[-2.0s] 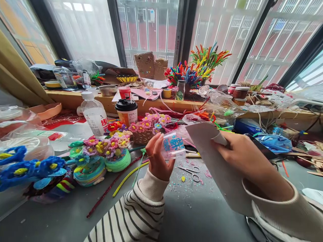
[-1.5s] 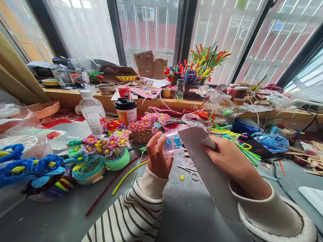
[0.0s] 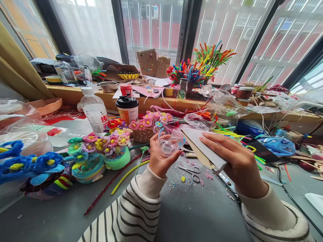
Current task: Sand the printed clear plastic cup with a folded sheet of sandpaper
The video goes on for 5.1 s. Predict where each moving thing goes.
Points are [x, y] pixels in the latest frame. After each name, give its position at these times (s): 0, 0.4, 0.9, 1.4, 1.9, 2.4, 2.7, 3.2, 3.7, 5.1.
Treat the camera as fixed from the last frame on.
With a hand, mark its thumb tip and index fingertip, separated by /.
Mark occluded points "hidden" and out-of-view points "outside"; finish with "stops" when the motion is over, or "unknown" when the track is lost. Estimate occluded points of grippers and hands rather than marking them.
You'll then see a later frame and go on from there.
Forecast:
folded sheet of sandpaper: [203, 148] [208, 146] [204, 151] [202, 152] [201, 148] [206, 146] [205, 146] [214, 137] [215, 141] [205, 146]
left hand: [181, 152]/[163, 137] [181, 153]/[162, 134] [181, 153]/[164, 136] [181, 153]/[167, 137] [181, 154]/[168, 137] [183, 157]/[170, 138] [183, 156]/[170, 139] [174, 151]/[175, 141] [178, 150]/[173, 137] [183, 157]/[170, 137]
right hand: [213, 151]/[201, 139] [218, 150]/[205, 138] [214, 154]/[200, 145] [212, 154]/[198, 145] [213, 152]/[200, 143] [214, 150]/[202, 141] [214, 149]/[202, 139] [225, 144]/[213, 130] [222, 146]/[214, 132] [213, 149]/[204, 137]

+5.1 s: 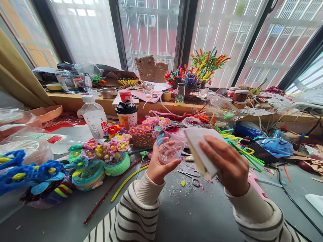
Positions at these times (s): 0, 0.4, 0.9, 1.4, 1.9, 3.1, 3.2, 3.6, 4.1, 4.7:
clear plastic cup with blue print: [170, 147] [175, 154] [176, 151] [177, 152] [171, 150] [179, 151] [179, 152] [177, 151] [176, 150] [177, 154]
folded sheet of sandpaper: [203, 149] [200, 143] [199, 144] [199, 145] [211, 139] [199, 145] [198, 147] [195, 148] [205, 145] [198, 154]
left hand: [181, 162]/[168, 141] [182, 169]/[175, 145] [184, 164]/[172, 143] [185, 169]/[175, 145] [167, 156]/[176, 149] [167, 148]/[173, 141] [170, 151]/[172, 140] [172, 154]/[170, 140] [174, 161]/[171, 142] [175, 166]/[172, 144]
right hand: [210, 152]/[201, 141] [210, 152]/[201, 139] [211, 152]/[201, 140] [212, 151]/[201, 139] [223, 148]/[211, 132] [213, 153]/[197, 139] [210, 153]/[195, 140] [209, 154]/[195, 139] [216, 154]/[201, 138] [218, 156]/[201, 139]

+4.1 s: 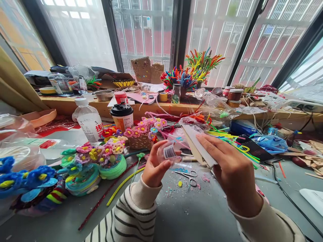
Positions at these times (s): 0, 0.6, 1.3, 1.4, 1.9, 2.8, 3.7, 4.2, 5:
clear plastic cup with blue print: [171, 151] [171, 155] [168, 145] [167, 144] [161, 143] [164, 151] [158, 146] [156, 146] [157, 149]
folded sheet of sandpaper: [199, 145] [192, 154] [197, 145] [194, 146] [190, 156] [188, 156] [192, 152] [186, 160] [186, 156]
left hand: [168, 162]/[165, 143] [169, 167]/[166, 145] [167, 151]/[157, 139] [164, 149]/[156, 139] [165, 152]/[151, 137] [177, 159]/[160, 142] [169, 154]/[148, 140] stops
right hand: [210, 153]/[195, 138] [211, 156]/[194, 139] [217, 156]/[197, 137] [215, 157]/[195, 138] [206, 160]/[188, 145] [196, 157]/[185, 147] [199, 156]/[186, 146] [195, 161]/[184, 151] [196, 161]/[184, 151]

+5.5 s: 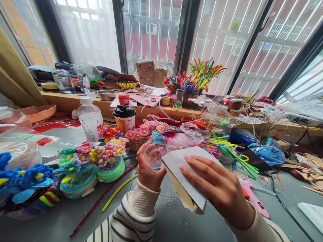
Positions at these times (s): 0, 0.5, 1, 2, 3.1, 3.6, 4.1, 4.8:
clear plastic cup with blue print: [157, 151] [157, 152] [159, 152] [160, 152] [161, 153] stops
folded sheet of sandpaper: [188, 176] [187, 177] [189, 173] [190, 171] [188, 176] [191, 172] [191, 170] [191, 173]
left hand: [172, 161]/[149, 144] [172, 161]/[151, 144] [172, 161]/[151, 144] [172, 161]/[152, 145] [174, 163]/[154, 144] [174, 163]/[156, 146] stops
right hand: [197, 177]/[184, 165] [197, 174]/[185, 163] [196, 174]/[185, 162] [197, 181]/[183, 166] [199, 177]/[186, 164] [200, 176]/[187, 164] [199, 171]/[187, 160] [203, 171]/[190, 159]

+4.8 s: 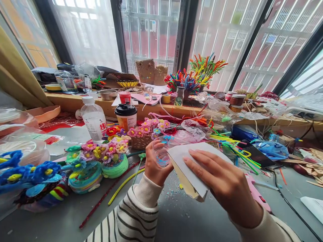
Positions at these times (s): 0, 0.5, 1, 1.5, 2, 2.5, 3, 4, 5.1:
clear plastic cup with blue print: [164, 151] [167, 150] [172, 150] [174, 151] [174, 153] [176, 158] [175, 158] [177, 161] [179, 165]
folded sheet of sandpaper: [191, 168] [215, 145] [216, 146] [210, 147] [203, 150] [192, 158] [192, 160] [193, 158] [195, 160]
left hand: [176, 160]/[159, 143] [179, 161]/[164, 145] [180, 161]/[165, 141] [182, 164]/[168, 143] [181, 165]/[169, 143] [178, 168]/[172, 145] [180, 167]/[170, 145] [184, 172]/[172, 148] [187, 175]/[180, 152]
right hand: [203, 166]/[190, 155] [231, 156]/[213, 137] [223, 153]/[212, 139] [221, 155]/[207, 141] [222, 160]/[202, 143] [206, 163]/[192, 149] [204, 163]/[192, 150] [205, 162]/[192, 149] [204, 163]/[192, 152]

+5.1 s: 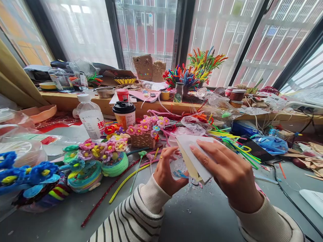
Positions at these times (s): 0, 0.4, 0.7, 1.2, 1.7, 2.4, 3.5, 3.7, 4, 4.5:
clear plastic cup with blue print: [179, 161] [178, 162] [177, 162] [180, 158] [175, 152] [174, 149] [167, 146] [169, 147] [170, 145] [167, 144]
folded sheet of sandpaper: [195, 157] [191, 159] [191, 162] [202, 149] [209, 143] [213, 144] [196, 152] [196, 152] [196, 151] [201, 155]
left hand: [188, 172]/[180, 149] [186, 169]/[176, 147] [184, 169]/[175, 147] [181, 166]/[173, 145] [185, 165]/[169, 142] [162, 147]/[178, 147] [150, 141]/[170, 137] [153, 142]/[173, 142] [154, 142]/[165, 136] [169, 150]/[163, 136]
right hand: [205, 159]/[192, 148] [203, 160]/[192, 147] [204, 161]/[193, 148] [210, 154]/[198, 141] [226, 151]/[210, 134] [224, 149]/[212, 134] [210, 156]/[194, 145] [210, 156]/[194, 144] [208, 156]/[193, 144] [213, 156]/[198, 145]

